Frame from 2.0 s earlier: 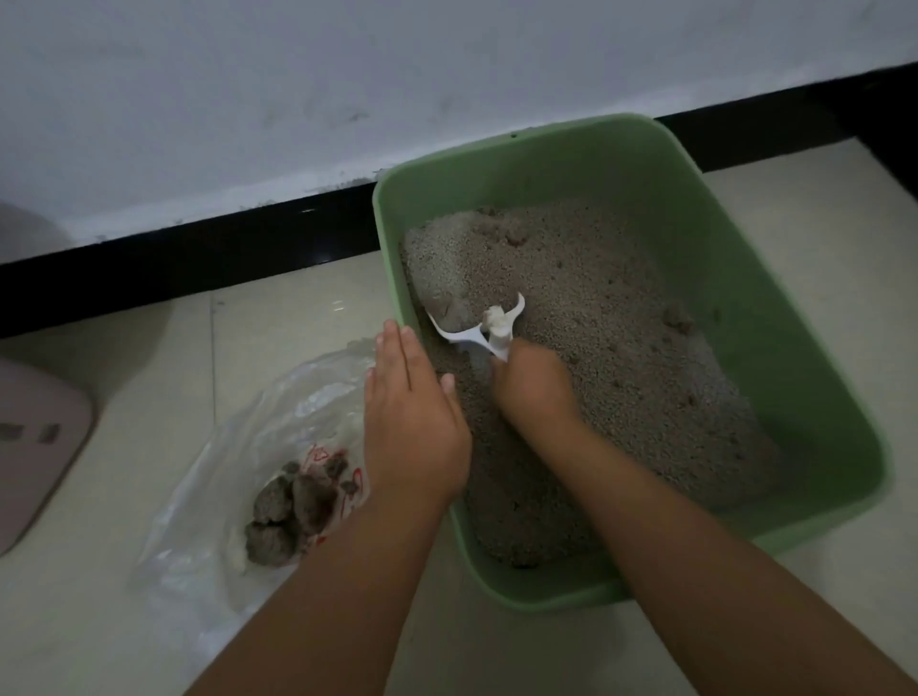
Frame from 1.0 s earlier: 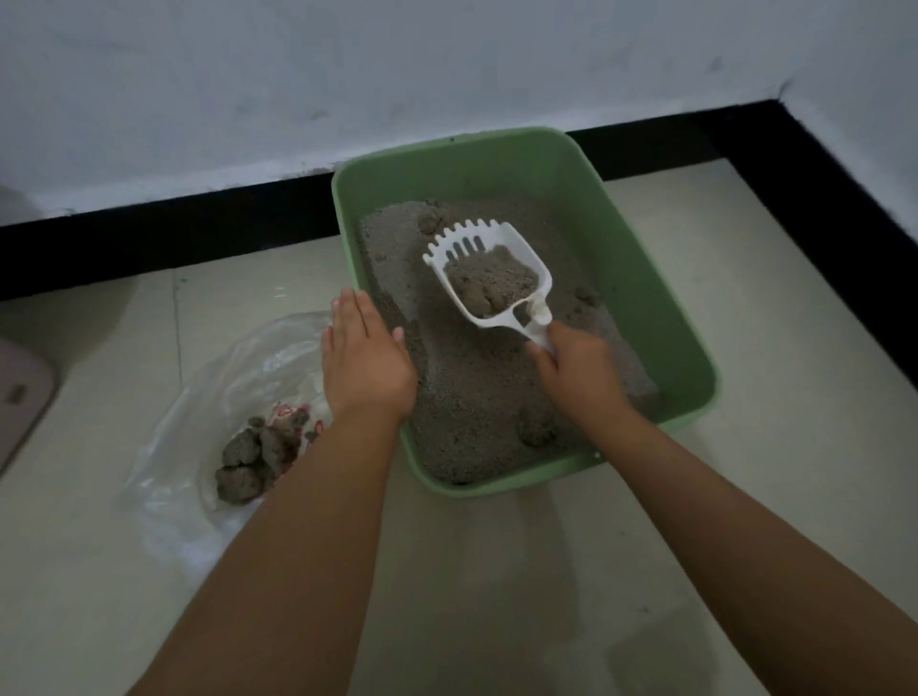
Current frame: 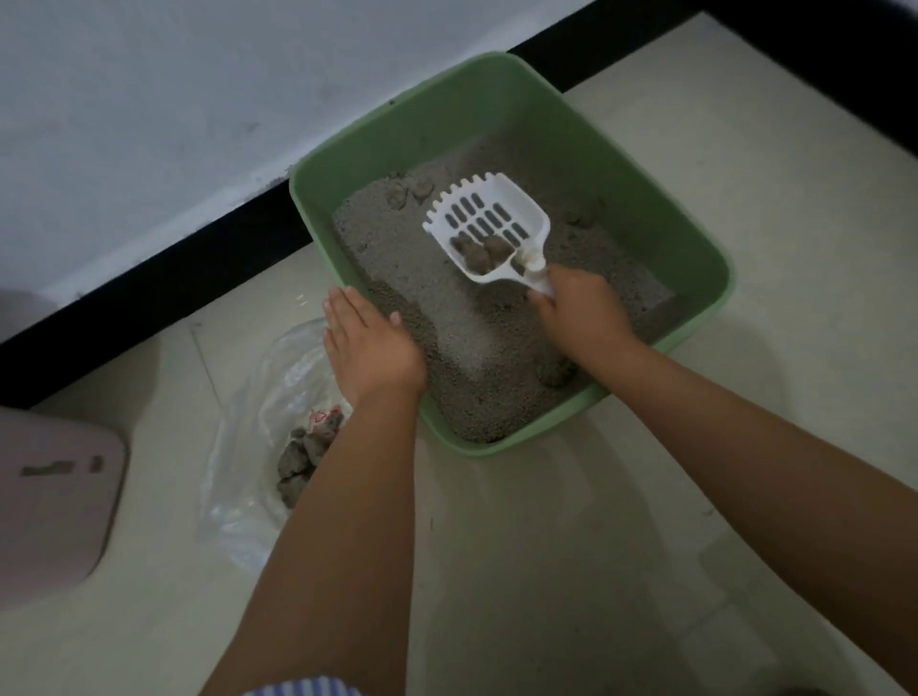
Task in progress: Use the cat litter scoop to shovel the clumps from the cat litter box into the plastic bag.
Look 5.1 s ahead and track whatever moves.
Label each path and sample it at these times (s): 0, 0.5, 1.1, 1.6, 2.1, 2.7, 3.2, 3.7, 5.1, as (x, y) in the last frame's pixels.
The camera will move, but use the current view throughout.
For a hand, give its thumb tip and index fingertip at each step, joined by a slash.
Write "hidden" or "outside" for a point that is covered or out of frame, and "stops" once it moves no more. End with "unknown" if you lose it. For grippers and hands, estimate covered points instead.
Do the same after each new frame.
white slotted litter scoop: (495, 237) (455, 259) (311, 382) (345, 281) (624, 288) (553, 224) (512, 184) (497, 187) (413, 287)
clear plastic bag with red print: (280, 438) (280, 438) (299, 477) (311, 458) (292, 433) stops
left hand: (385, 312)/(337, 283) (384, 321)/(341, 287) (203, 493)/(212, 509) (238, 487)/(217, 448) (418, 310)/(360, 278) (426, 302)/(380, 272) (415, 298)/(379, 264) (413, 302)/(376, 265) (268, 428)/(194, 392)
right hand: (531, 280)/(541, 277) (511, 305)/(518, 298) (379, 385)/(386, 374) (439, 318)/(454, 319) (695, 283)/(662, 281) (590, 245)/(583, 235) (545, 204)/(549, 205) (540, 232)/(549, 232) (477, 323)/(491, 347)

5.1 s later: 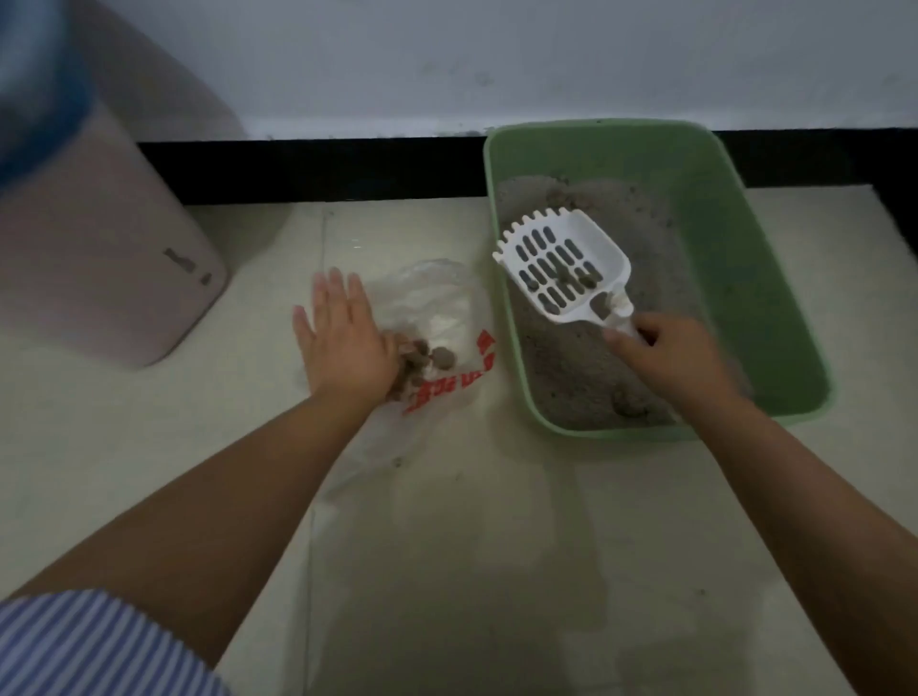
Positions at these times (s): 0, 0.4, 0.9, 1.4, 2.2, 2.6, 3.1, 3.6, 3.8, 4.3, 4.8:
white slotted litter scoop: (569, 273) (420, 318) (441, 315) (433, 344) (445, 359) (443, 344) (644, 288) (720, 341) (694, 341) (708, 351) (628, 380)
clear plastic bag with red print: (420, 352) (387, 367) (392, 368) (393, 379) (404, 352) stops
left hand: (382, 324)/(341, 264) (299, 349)/(273, 324) (303, 343)/(305, 342) (304, 349)/(305, 355) (420, 333)/(423, 317) (402, 306)/(396, 281) (467, 285)/(445, 241) (548, 319)/(513, 263) stops
right hand: (605, 328)/(608, 353) (506, 348)/(514, 373) (530, 344)/(526, 360) (514, 354)/(521, 362) (512, 330)/(519, 357) (525, 343)/(521, 350) (702, 325)/(710, 332) (774, 339)/(792, 351) (744, 357)/(787, 365) (769, 324)/(780, 328) (645, 381)/(643, 378)

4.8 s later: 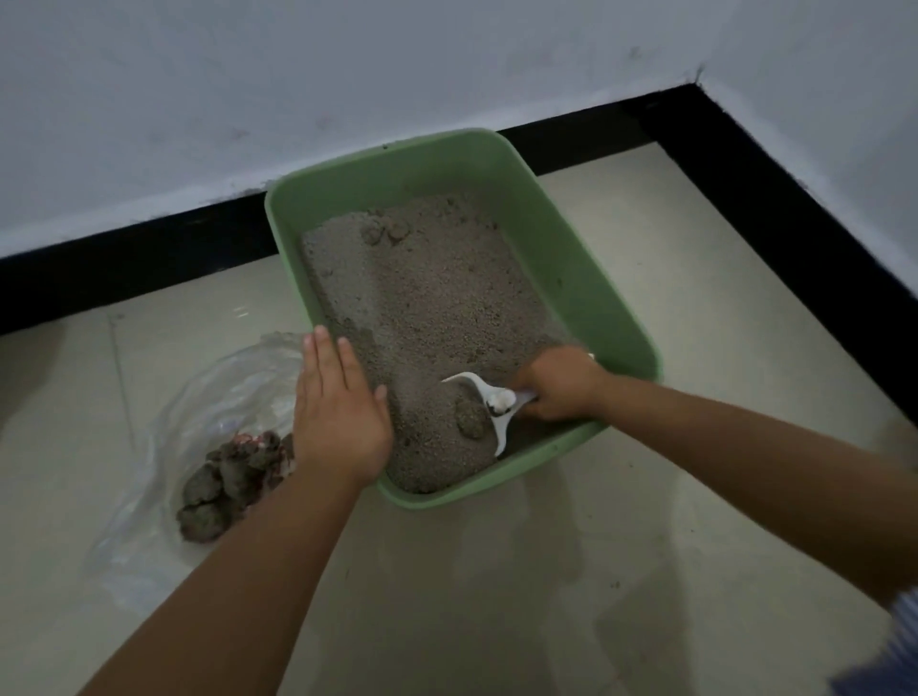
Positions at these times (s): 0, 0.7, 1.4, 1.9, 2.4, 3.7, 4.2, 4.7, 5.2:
white slotted litter scoop: (495, 402) (467, 321) (463, 301) (470, 298) (480, 304) (317, 309) (558, 368) (503, 296) (453, 279)
clear plastic bag with red print: (215, 459) (215, 459) (215, 459) (215, 459) (215, 459) (234, 483) (206, 451) stops
left hand: (377, 374)/(332, 326) (368, 372)/(328, 328) (360, 374)/(317, 332) (363, 380)/(317, 335) (364, 383)/(319, 337) (165, 485)/(104, 438) (366, 348)/(321, 308) (356, 297)/(297, 263) (348, 299)/(297, 261)
right hand: (509, 400)/(510, 393) (515, 354)/(521, 346) (510, 360)/(513, 374) (509, 361)/(505, 349) (520, 367)/(515, 352) (411, 367)/(409, 365) (619, 363)/(633, 361) (554, 293)/(563, 307) (472, 298)/(480, 307)

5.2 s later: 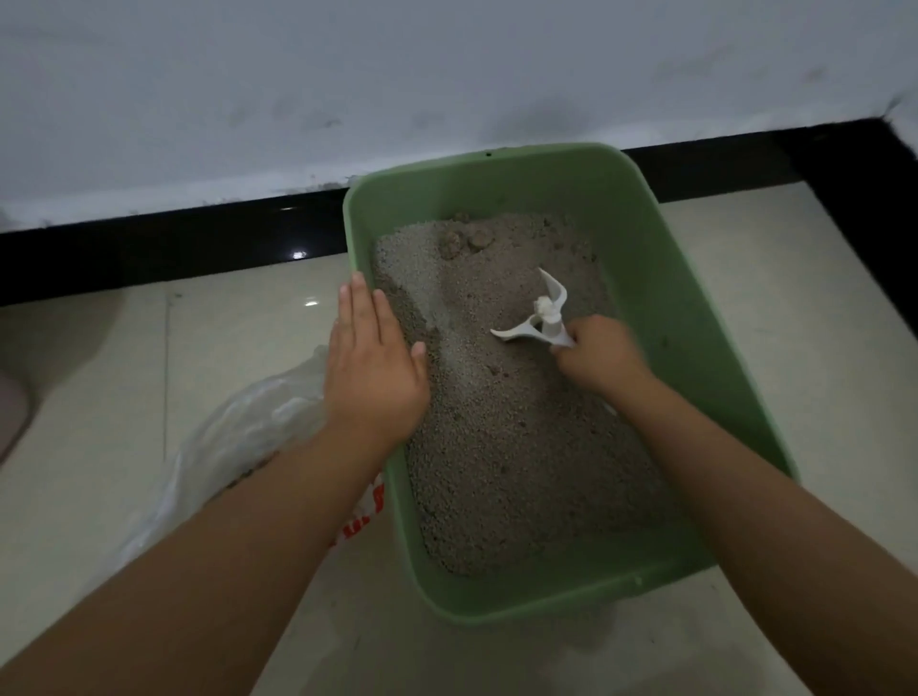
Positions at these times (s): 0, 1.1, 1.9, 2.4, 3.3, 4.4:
white slotted litter scoop: (538, 319) (558, 283) (482, 276) (507, 272) (532, 312) (526, 331)
left hand: (416, 332)/(368, 277) (395, 325)/(357, 273) (394, 324)/(353, 272) (395, 322)/(354, 274) (425, 474)/(391, 394) (414, 530)/(394, 441)
right hand: (557, 346)/(562, 356) (602, 301)/(616, 311) (495, 305)/(512, 315) (541, 333)/(555, 353) (570, 381)/(589, 411) (565, 410)/(574, 429)

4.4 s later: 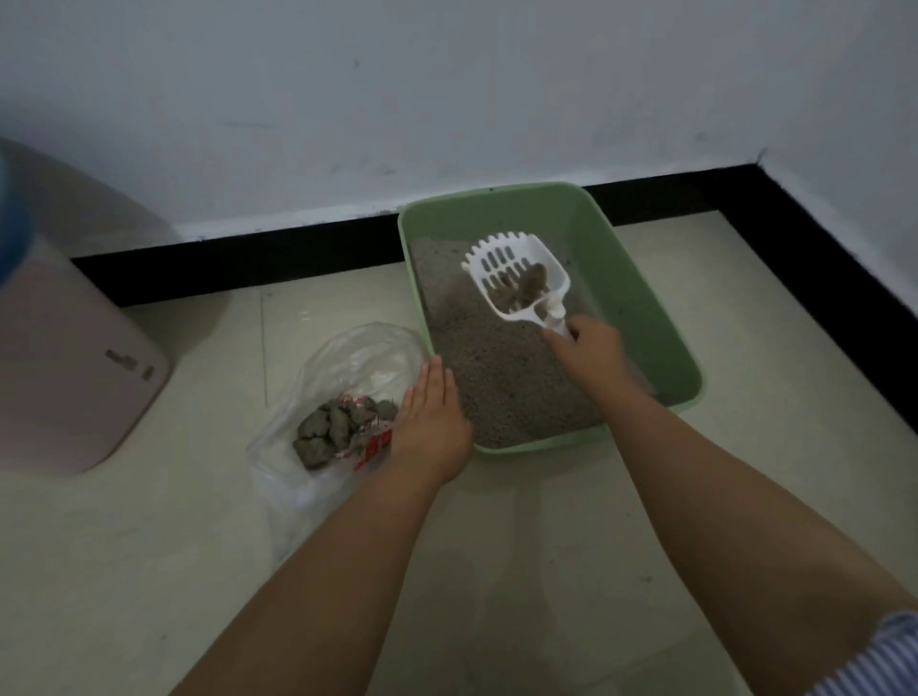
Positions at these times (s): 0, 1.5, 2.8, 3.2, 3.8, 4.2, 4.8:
white slotted litter scoop: (521, 283) (392, 335) (564, 262) (540, 261) (506, 272) (490, 261) (521, 236)
clear plastic bag with red print: (337, 419) (343, 419) (322, 403) stops
left hand: (458, 406)/(442, 357) (280, 371)/(276, 400) (457, 305)/(421, 281) (455, 305)/(420, 273) (453, 302)/(421, 272) (449, 305)/(417, 274) (447, 306)/(415, 278)
right hand: (548, 329)/(556, 346) (489, 360)/(478, 357) (597, 272)/(595, 262) (571, 268)/(571, 269) (519, 280)/(523, 279) (512, 278)/(514, 273) (546, 277)/(553, 290)

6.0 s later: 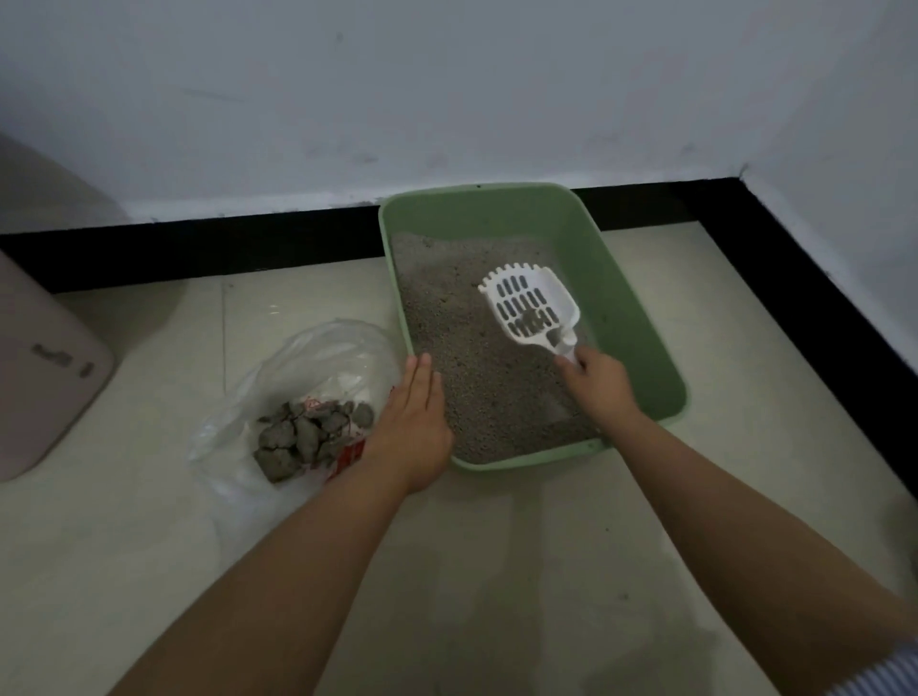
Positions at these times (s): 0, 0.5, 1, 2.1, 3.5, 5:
white slotted litter scoop: (534, 310) (505, 305) (355, 372) (461, 298) (509, 345) (481, 267)
clear plastic bag with red print: (297, 423) (297, 423) (316, 435) (322, 430) (320, 405) (320, 405)
left hand: (442, 413)/(429, 357) (433, 406)/(418, 351) (225, 396)/(216, 424) (276, 376)/(255, 339) (469, 354)/(431, 320) (446, 357)/(419, 316)
right hand: (559, 356)/(563, 376) (533, 358)/(536, 372) (458, 402)/(444, 401) (513, 354)/(520, 369) (513, 365)/(527, 378) (497, 314)/(512, 331)

